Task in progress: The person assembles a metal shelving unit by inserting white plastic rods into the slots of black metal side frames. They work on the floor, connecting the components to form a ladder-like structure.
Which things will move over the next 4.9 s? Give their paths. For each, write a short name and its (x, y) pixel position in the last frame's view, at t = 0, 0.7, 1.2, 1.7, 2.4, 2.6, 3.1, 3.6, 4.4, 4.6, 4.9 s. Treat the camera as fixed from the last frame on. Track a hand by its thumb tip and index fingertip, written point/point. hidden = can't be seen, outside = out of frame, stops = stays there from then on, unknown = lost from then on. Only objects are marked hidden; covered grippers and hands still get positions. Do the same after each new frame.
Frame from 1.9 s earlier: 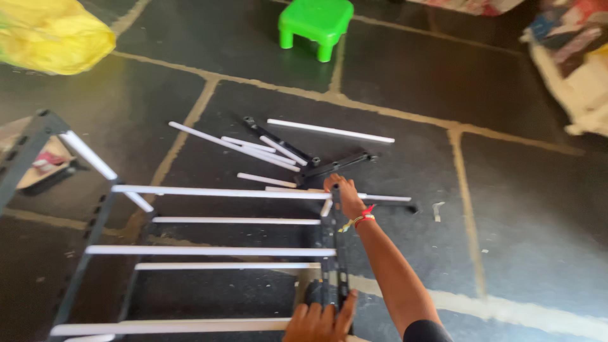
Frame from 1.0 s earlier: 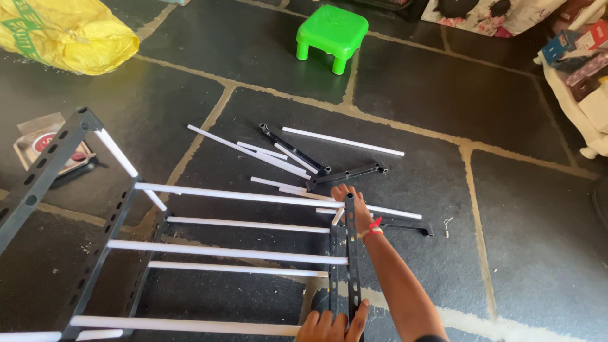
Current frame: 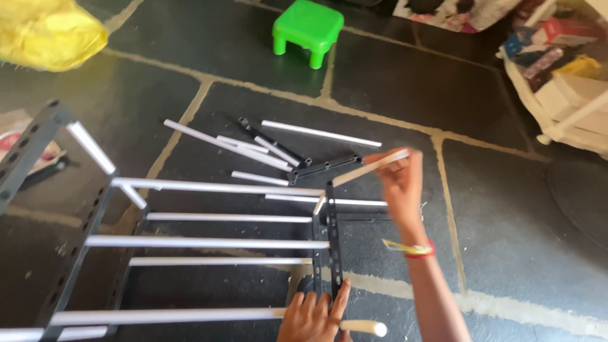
black and white shelving rack: (195, 243) (188, 250) (198, 248) (203, 247) (200, 238) (201, 243) (156, 279) (156, 279) (196, 277) stops
short white plastic rod: (371, 168) (330, 176) (342, 184) stops
black slotted side bar: (366, 219) (366, 219) (366, 219) (366, 219) (394, 265) (428, 290) hidden outside (414, 306) (399, 308) (393, 313)
left hand: (338, 326)/(342, 281) (344, 332)/(342, 286) (343, 324)/(344, 284) (342, 328)/(342, 277) (340, 316)/(340, 269) (351, 318)/(337, 270) (370, 325)/(343, 268) (303, 270)/(316, 256) outside outside outside
right hand: (382, 168)/(391, 157) (337, 161)/(342, 152) (340, 113)/(348, 83) (354, 176)/(352, 179) (396, 229)/(381, 225) (429, 241)/(414, 228) outside outside/(369, 283) (395, 224)/(396, 184) (393, 228)/(392, 186) (394, 231)/(392, 189)

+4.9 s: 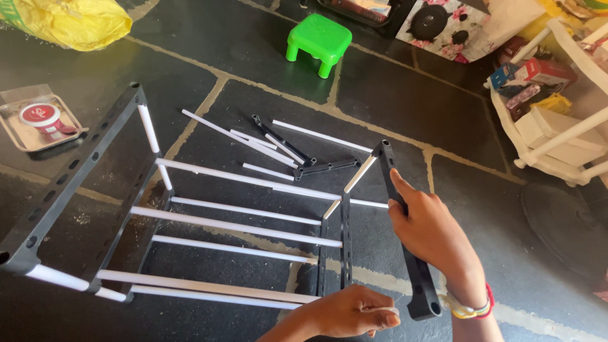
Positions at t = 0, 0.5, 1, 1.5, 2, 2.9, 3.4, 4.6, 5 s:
black and white shelving rack: (226, 225) (225, 223) (235, 225) (238, 224) (240, 224) (247, 218) (250, 220) (232, 224) (229, 226)
black slotted side bar: (406, 228) (395, 225) (395, 218) (396, 218) (398, 215) (396, 212) (408, 206) (387, 221) (382, 221)
left hand: (394, 315)/(379, 332) (390, 315)/(383, 330) (392, 317)/(391, 320) (395, 321)/(384, 324) (415, 320)/(381, 322) (414, 303)/(411, 314) (416, 303)/(422, 286) (413, 306)/(403, 318) (414, 306)/(404, 320)
right hand: (393, 206)/(393, 172) (385, 201)/(388, 169) (385, 206)/(388, 172) (383, 206)/(386, 172) (383, 203)/(386, 170) (381, 203)/(387, 172) (385, 197)/(399, 168) (382, 173)/(388, 139) (383, 173)/(389, 138)

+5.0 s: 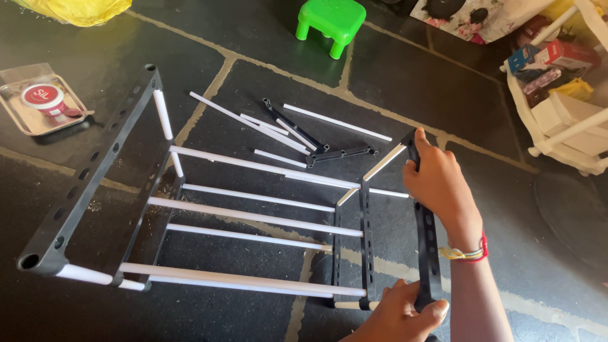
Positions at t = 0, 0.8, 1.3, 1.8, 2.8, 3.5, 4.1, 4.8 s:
black and white shelving rack: (255, 217) (254, 213) (250, 213) (251, 213) (230, 231) (243, 220) (255, 215) (204, 211)
short white plastic rod: (384, 162) (384, 162) (384, 162) (384, 162) (382, 167) hidden hidden (339, 159)
black slotted side bar: (425, 220) (423, 218) (411, 207) (418, 214) (416, 229) (403, 235) (388, 205) (328, 218)
left hand: (443, 305)/(430, 317) (439, 302)/(432, 307) (432, 317)/(433, 289) (382, 204)/(376, 178) (393, 161)/(389, 135) (413, 138)/(407, 140) (441, 132)/(409, 140) (354, 132)/(349, 123)
right hand: (414, 166)/(421, 130) (413, 163)/(426, 128) (425, 205)/(463, 158) (408, 179)/(453, 141) (393, 174)/(406, 141) (392, 170)/(407, 177) (372, 236)/(409, 192) (374, 264)/(375, 263)

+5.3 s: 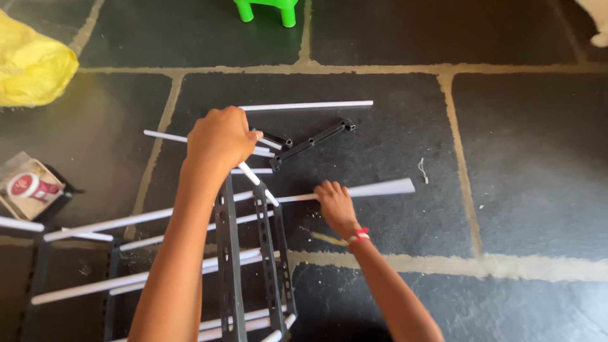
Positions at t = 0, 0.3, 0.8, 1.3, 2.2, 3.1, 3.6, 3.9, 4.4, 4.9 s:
black and white shelving rack: (147, 277) (113, 290) (179, 257) (171, 263) (174, 248) (156, 236) (190, 219) (195, 215) (203, 215) (210, 230)
short white plastic rod: (247, 172) (231, 178) (298, 126) stops
black slotted side bar: (228, 252) (225, 266) (212, 301) (212, 301) (212, 301) (212, 301) (341, 167) (339, 162) (339, 165) (329, 173)
long white plastic rod: (325, 195) (408, 242) outside outside (104, 321) (40, 340) (156, 270) (153, 265) (158, 266) (50, 304)
left hand: (262, 135)/(245, 139) (207, 97)/(198, 109) outside outside outside outside (325, 248)/(323, 245) (333, 240)/(329, 236) (338, 254)/(330, 250) outside
right hand: (321, 199)/(318, 192) (403, 246)/(406, 239) outside outside (74, 331)/outside (184, 340)/(147, 331) (363, 240)/(375, 213) (358, 235)/(371, 209) (366, 256)/(365, 214) (398, 198)/(383, 161)

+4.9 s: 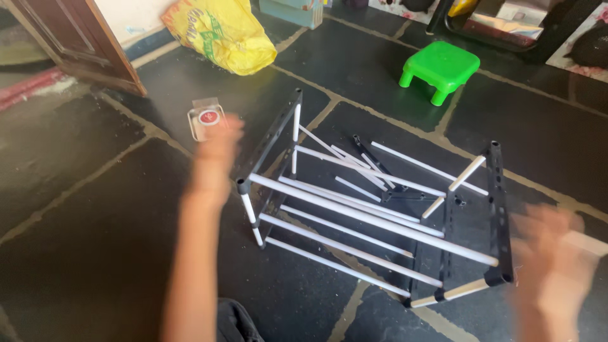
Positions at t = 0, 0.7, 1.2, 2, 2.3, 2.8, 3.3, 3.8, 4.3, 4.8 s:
black and white shelving rack: (366, 211) (363, 194) (337, 205) (355, 201) (350, 198) (344, 215) (352, 225) (353, 228) (354, 235) (350, 226)
long white plastic rod: (351, 201) (351, 201) (351, 201) (351, 201) (351, 201) (351, 201) (337, 198) stops
left hand: (213, 128)/(225, 120) (259, 156)/(250, 141) (209, 161)/(199, 156) (234, 158)/(228, 153) (236, 158)/(231, 161) (249, 181)/(249, 176) (272, 187)/(270, 169) (274, 193)/(274, 169) (275, 194)/(278, 169) (279, 191)/(278, 166)
right hand: (553, 236)/(533, 215) (471, 213)/(472, 207) (408, 199)/(408, 189) (415, 200)/(414, 201) (447, 291)/(450, 291) (305, 249)/(306, 227) (286, 182)/(287, 176) (286, 176)/(286, 172) (291, 180)/(288, 172) (311, 186)/(312, 181)

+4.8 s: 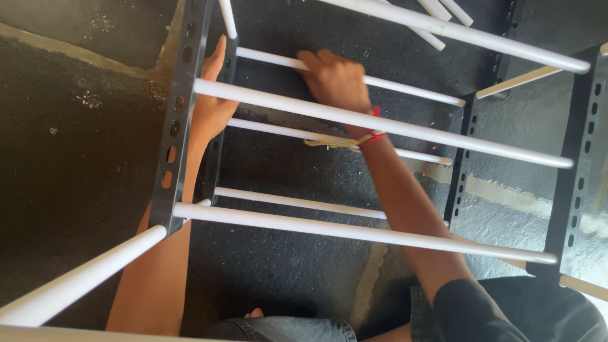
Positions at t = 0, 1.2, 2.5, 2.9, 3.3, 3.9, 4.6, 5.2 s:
black and white shelving rack: (380, 123) (363, 111) (333, 135) (328, 139) (333, 129) (332, 129) (327, 137) (325, 132)
left hand: (242, 88)/(223, 39) (149, 132)/(140, 129) (461, 99)/(464, 95) (461, 101)/(463, 94) (458, 105)/(461, 93) (458, 104)/(462, 92) (454, 100)/(463, 89) (459, 101)/(464, 90)
right hand: (302, 69)/(303, 56) (422, 161)/(448, 144) (465, 127)/(482, 114) (462, 126)/(482, 112) (464, 116)/(484, 102) (464, 116)/(483, 102) (460, 119)/(479, 105) (460, 121)/(480, 107)

